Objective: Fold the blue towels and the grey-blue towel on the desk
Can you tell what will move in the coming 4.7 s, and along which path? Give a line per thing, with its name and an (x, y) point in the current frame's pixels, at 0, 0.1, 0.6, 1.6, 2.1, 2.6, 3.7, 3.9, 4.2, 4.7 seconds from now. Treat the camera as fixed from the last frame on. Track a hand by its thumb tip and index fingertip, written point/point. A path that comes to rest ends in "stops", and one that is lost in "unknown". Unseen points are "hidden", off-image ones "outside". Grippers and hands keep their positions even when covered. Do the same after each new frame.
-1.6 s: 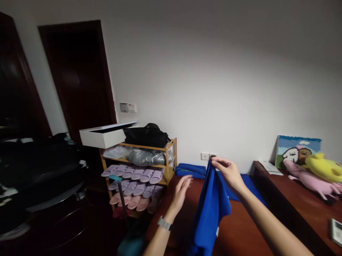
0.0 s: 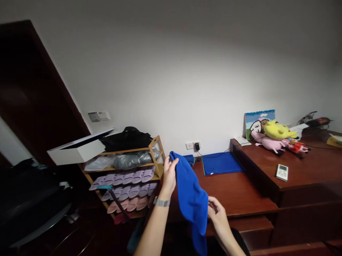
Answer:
blue towel with white tag: (192, 199) (194, 198) (202, 226) (189, 222) (199, 234) (208, 236) (201, 199) stops
left hand: (179, 157)/(175, 154) (183, 163)/(176, 157) (197, 202)/(206, 195) (129, 187)/(133, 182) (132, 209)/(131, 210) (140, 216)/(137, 217) (155, 222)/(159, 211) (154, 225)/(159, 218) (153, 229)/(160, 217) (164, 192)/(168, 191)
right hand: (205, 204)/(203, 200) (209, 197)/(209, 196) (204, 202)/(201, 192) (243, 233)/(247, 229) unknown

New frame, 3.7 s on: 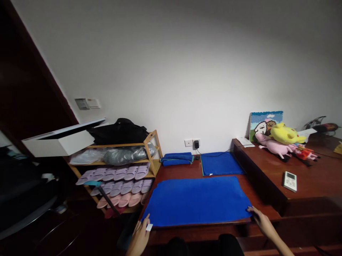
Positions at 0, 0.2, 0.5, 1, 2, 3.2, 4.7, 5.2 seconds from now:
left hand: (146, 227)/(151, 214) (146, 230)/(151, 222) (144, 234)/(152, 220) (158, 193)/(162, 191) (165, 187)/(164, 181) (165, 186)/(164, 180) stops
right hand: (252, 214)/(247, 211) (254, 217)/(250, 216) (250, 214)/(246, 212) (228, 184)/(228, 180) (229, 186)/(230, 180) (213, 185)/(215, 178) (230, 181)/(231, 177) (198, 185)/(199, 179)

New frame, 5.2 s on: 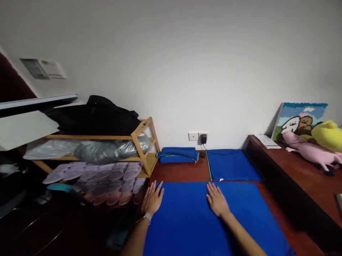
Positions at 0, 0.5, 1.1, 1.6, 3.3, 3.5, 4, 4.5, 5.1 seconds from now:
blue towel with white tag: (210, 215) (210, 215) (210, 215) (210, 215) (210, 215) (210, 215) (210, 215) (202, 215) (181, 225)
left hand: (162, 189)/(161, 181) (162, 188)/(161, 181) (160, 223)/(161, 208) unknown
right hand: (206, 194)/(206, 184) (252, 191)/(251, 183) (176, 223)/(178, 205) (247, 222)/(248, 207) (255, 190)/(252, 181) (255, 189)/(253, 181) (256, 188)/(251, 182) (254, 183)/(250, 182) (165, 179)/(161, 178)

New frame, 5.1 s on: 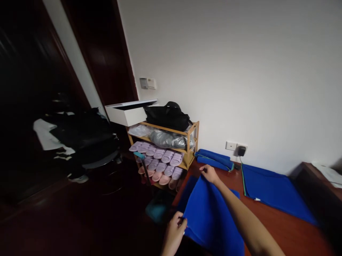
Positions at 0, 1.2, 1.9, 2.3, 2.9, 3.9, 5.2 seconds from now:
blue towel with white tag: (211, 217) (204, 207) (215, 202) outside outside (230, 218) (229, 222)
left hand: (187, 218)/(186, 221) (170, 224)/(173, 224) (179, 201)/(185, 192) (207, 192)/(212, 188) (247, 237)/(257, 254) (195, 226)/(198, 226) (219, 221)/(219, 207)

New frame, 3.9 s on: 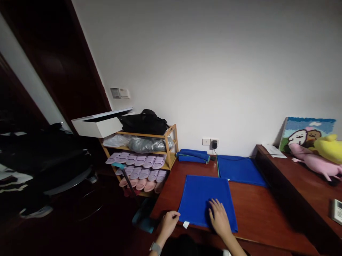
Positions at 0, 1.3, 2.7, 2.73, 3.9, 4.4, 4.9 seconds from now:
left hand: (177, 216)/(180, 215) (197, 206)/(197, 195) (196, 182)/(195, 176) (196, 182)/(195, 176) (195, 184)/(193, 177) (197, 183)/(194, 176) (212, 188)/(211, 181)
right hand: (209, 209)/(208, 202) (218, 186)/(221, 180) stops

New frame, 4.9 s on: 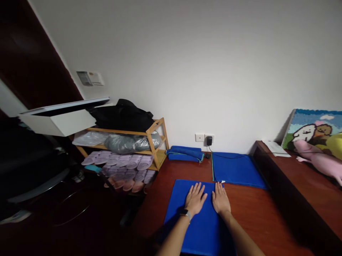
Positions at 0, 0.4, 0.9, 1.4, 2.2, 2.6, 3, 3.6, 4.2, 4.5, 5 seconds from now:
left hand: (205, 194)/(204, 185) (188, 188)/(186, 179) (190, 188)/(188, 178) (198, 208)/(196, 195) (185, 207)/(182, 194) (214, 220)/(212, 204) (181, 216)/(179, 201) (181, 216)/(178, 201) (213, 224)/(213, 209) (187, 215)/(185, 201) (186, 215)/(184, 201)
right hand: (213, 192)/(217, 183) (213, 191)/(217, 183) (211, 199)/(215, 190) (212, 199)/(215, 189) (215, 215)/(219, 204) (215, 216)/(218, 204) (214, 215)/(219, 203) (214, 225)/(219, 211) stops

